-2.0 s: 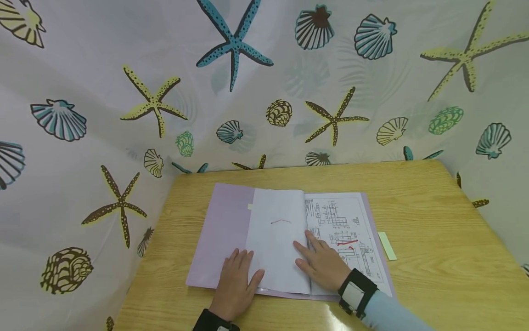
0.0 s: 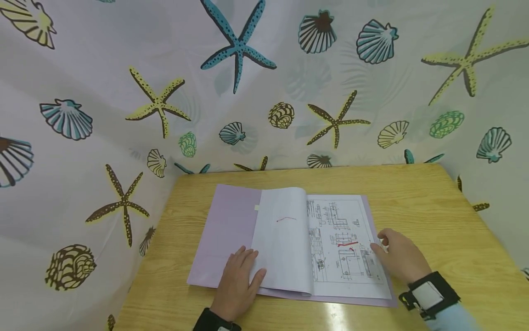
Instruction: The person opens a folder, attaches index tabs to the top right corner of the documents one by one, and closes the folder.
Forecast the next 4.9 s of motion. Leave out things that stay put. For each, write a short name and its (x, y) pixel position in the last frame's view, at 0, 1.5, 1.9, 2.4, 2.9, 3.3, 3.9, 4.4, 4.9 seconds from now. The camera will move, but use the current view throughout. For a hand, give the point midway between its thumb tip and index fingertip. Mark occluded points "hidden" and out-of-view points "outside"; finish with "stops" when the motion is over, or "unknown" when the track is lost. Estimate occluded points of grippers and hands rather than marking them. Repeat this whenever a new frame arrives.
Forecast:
pale green pad of index tabs: (384, 243) (385, 245) (388, 242) (357, 240) (320, 267) (316, 277) (311, 268) (311, 266) (308, 263)
left hand: (263, 256) (265, 255) (266, 255) (283, 251) (308, 259) (312, 268) (310, 261) (309, 258) (307, 257)
right hand: (370, 237) (387, 253) (387, 250) (358, 245) (327, 268) (322, 275) (315, 267) (316, 262) (317, 261)

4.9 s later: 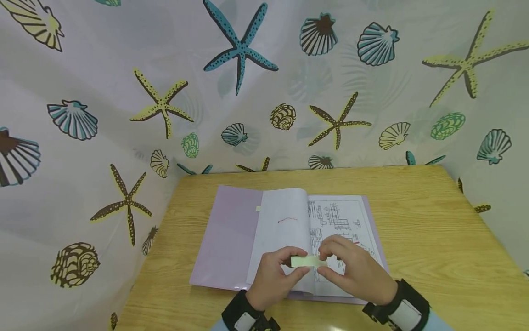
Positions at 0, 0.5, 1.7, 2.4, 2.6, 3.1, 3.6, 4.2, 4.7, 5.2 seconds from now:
pale green pad of index tabs: (308, 262) (309, 260) (310, 256) (312, 256) (314, 255) (316, 254) (330, 241) (371, 225) (390, 228) (387, 235)
left hand: (308, 256) (308, 255) (312, 270) (304, 265) (302, 266) (301, 269) (298, 269) (292, 268) stops
right hand: (318, 260) (313, 256) (313, 255) (315, 255) (317, 253) (320, 250) (334, 240) (373, 220) (390, 227) (387, 232)

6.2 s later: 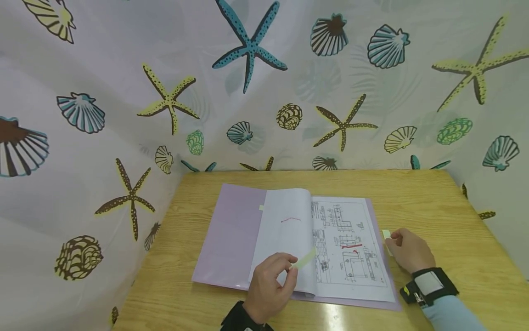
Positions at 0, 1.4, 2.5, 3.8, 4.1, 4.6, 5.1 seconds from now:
single pale green index tab: (303, 259) (309, 269) (308, 269) (317, 256) (342, 231) (359, 216) (357, 215)
left hand: (294, 267) (306, 269) (312, 263) (309, 256) (315, 264) (325, 276) (330, 288)
right hand: (384, 235) (306, 266) (313, 264) (322, 248) (344, 228) (358, 210) (355, 211)

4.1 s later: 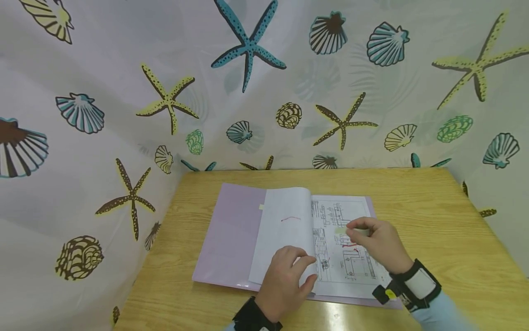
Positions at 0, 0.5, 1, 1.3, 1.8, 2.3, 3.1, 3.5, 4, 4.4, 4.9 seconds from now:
single pale green index tab: (341, 230) (359, 215) (357, 214) stops
left hand: (315, 263) (325, 275) (331, 287) (331, 290) (327, 286) stops
right hand: (343, 226) (358, 209) stops

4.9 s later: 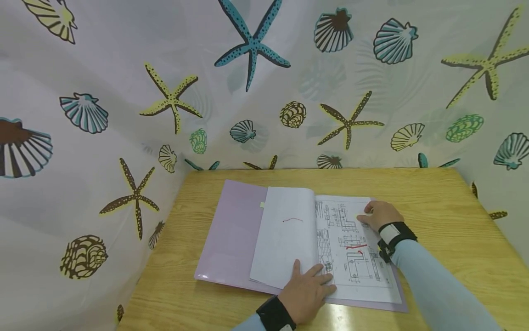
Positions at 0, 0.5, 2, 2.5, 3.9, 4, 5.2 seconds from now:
single pale green index tab: (359, 216) (357, 217) (365, 218) (358, 217) (363, 218) (363, 218) (371, 216)
right hand: (359, 212) (355, 212) (348, 222) (351, 219) (353, 221) (355, 221) (362, 252)

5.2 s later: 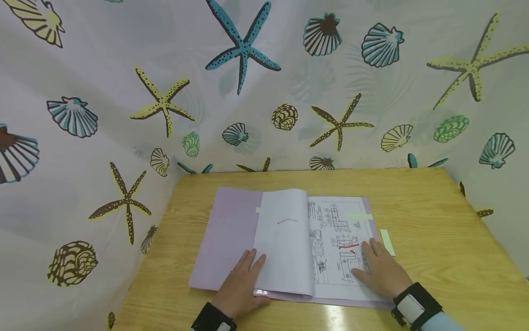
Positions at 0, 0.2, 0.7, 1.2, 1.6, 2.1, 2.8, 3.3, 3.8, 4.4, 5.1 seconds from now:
technical drawing page with red marks: (346, 246) (346, 246) (346, 246) (346, 246) (346, 246) (345, 246) (345, 246) (348, 244) (345, 244) (324, 240) (284, 239)
right hand: (354, 252) (354, 252) (352, 252) (352, 251) (353, 253) (350, 254) (351, 253) (367, 244) (360, 241) (326, 239) (306, 249)

